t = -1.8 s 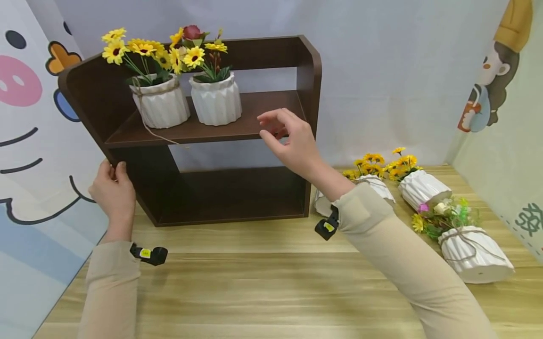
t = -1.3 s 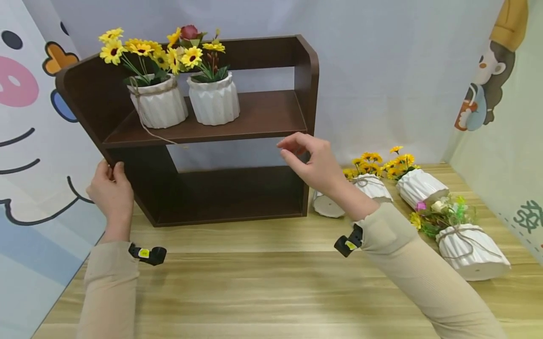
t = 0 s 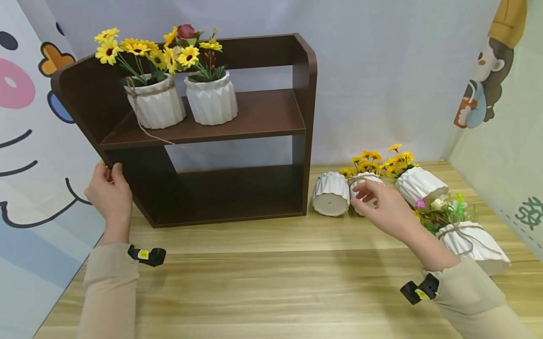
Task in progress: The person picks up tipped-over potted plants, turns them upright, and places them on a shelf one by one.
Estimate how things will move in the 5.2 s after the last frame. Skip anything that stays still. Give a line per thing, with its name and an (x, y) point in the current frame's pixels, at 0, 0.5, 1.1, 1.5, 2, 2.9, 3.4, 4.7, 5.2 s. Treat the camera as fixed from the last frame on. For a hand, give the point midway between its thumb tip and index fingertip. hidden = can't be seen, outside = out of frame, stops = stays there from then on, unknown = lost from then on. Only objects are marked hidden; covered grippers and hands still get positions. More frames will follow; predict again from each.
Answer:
white pot of mixed roses and daisies: (463, 241) (463, 241) (463, 241) (463, 241) (462, 239) (463, 237) (465, 233) (459, 229) (458, 228)
right hand: (344, 193) (369, 202) (412, 208) (435, 213) (444, 226) (448, 223) (453, 218) (445, 221) (439, 219)

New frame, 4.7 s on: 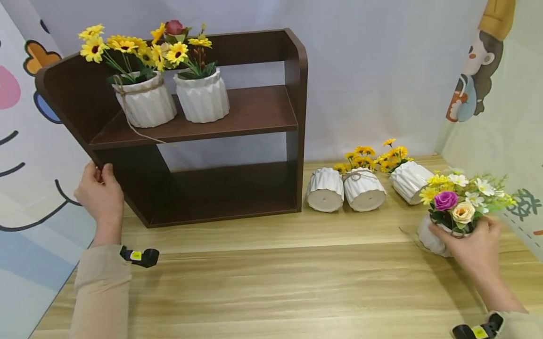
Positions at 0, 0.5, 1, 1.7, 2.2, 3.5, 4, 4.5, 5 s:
white pot of mixed roses and daisies: (449, 222) (448, 221) (446, 209) (412, 184) (377, 170) (274, 139) (254, 117) (245, 102) (245, 93)
right hand: (437, 215) (432, 213) (429, 201) (396, 179) (369, 164) (271, 134) (251, 115) (243, 100) (243, 94)

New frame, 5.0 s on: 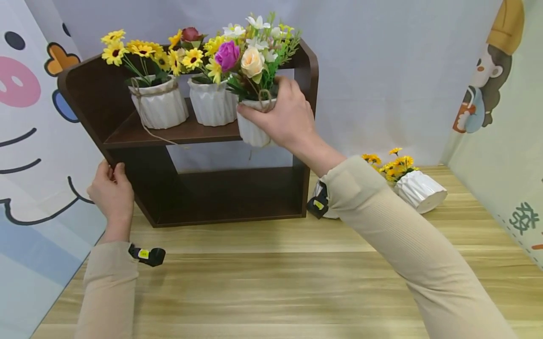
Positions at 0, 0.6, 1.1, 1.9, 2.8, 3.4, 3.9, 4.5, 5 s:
white pot of mixed roses and daisies: (257, 98) (259, 88) (261, 82) (261, 81) (265, 82) stops
right hand: (255, 99) (254, 91) (257, 85) (260, 82) (284, 116) (317, 135) (327, 161) (327, 180) (322, 182)

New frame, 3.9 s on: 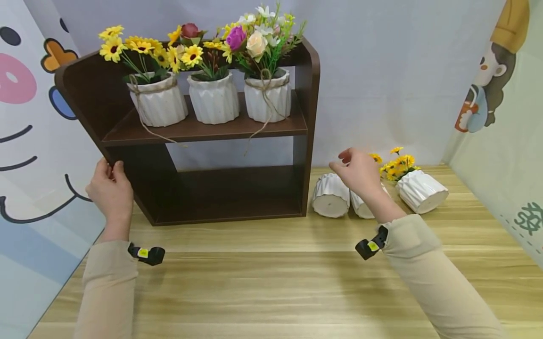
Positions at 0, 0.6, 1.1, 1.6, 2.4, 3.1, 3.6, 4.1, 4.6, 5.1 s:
white pot with red succulent: (331, 195) (331, 195) (329, 195) (329, 196) (331, 208) (329, 214) (327, 215) (319, 222) (283, 222) (263, 212)
right hand: (328, 161) (328, 179) (322, 181) (321, 184) (327, 206) (329, 208) (320, 201) (309, 210) (275, 212) (255, 203)

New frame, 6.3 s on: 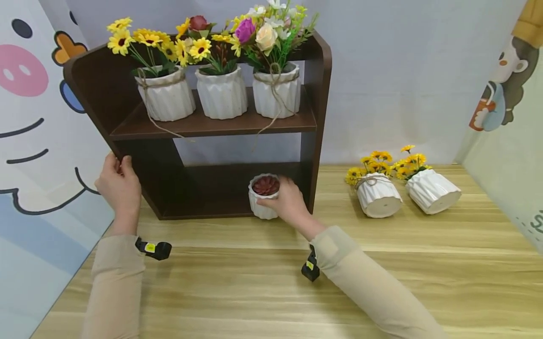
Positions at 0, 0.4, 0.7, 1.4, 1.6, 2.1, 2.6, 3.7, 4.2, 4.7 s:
white pot with red succulent: (266, 196) (251, 194) (237, 194) (213, 191) (207, 190) (199, 188) stops
right hand: (262, 189) (248, 187) (235, 188) (214, 185) (209, 183) (202, 180) (199, 178) (210, 190) (230, 202) (263, 205)

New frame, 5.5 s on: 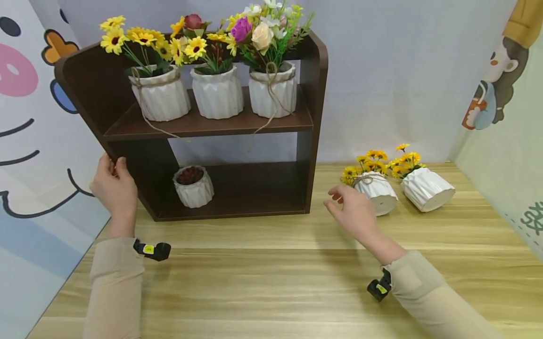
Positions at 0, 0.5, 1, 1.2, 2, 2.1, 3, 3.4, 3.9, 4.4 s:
right hand: (321, 196) (344, 180) (350, 178) (352, 179) (356, 187) (356, 187) (360, 193) (367, 194) (361, 183) (358, 184)

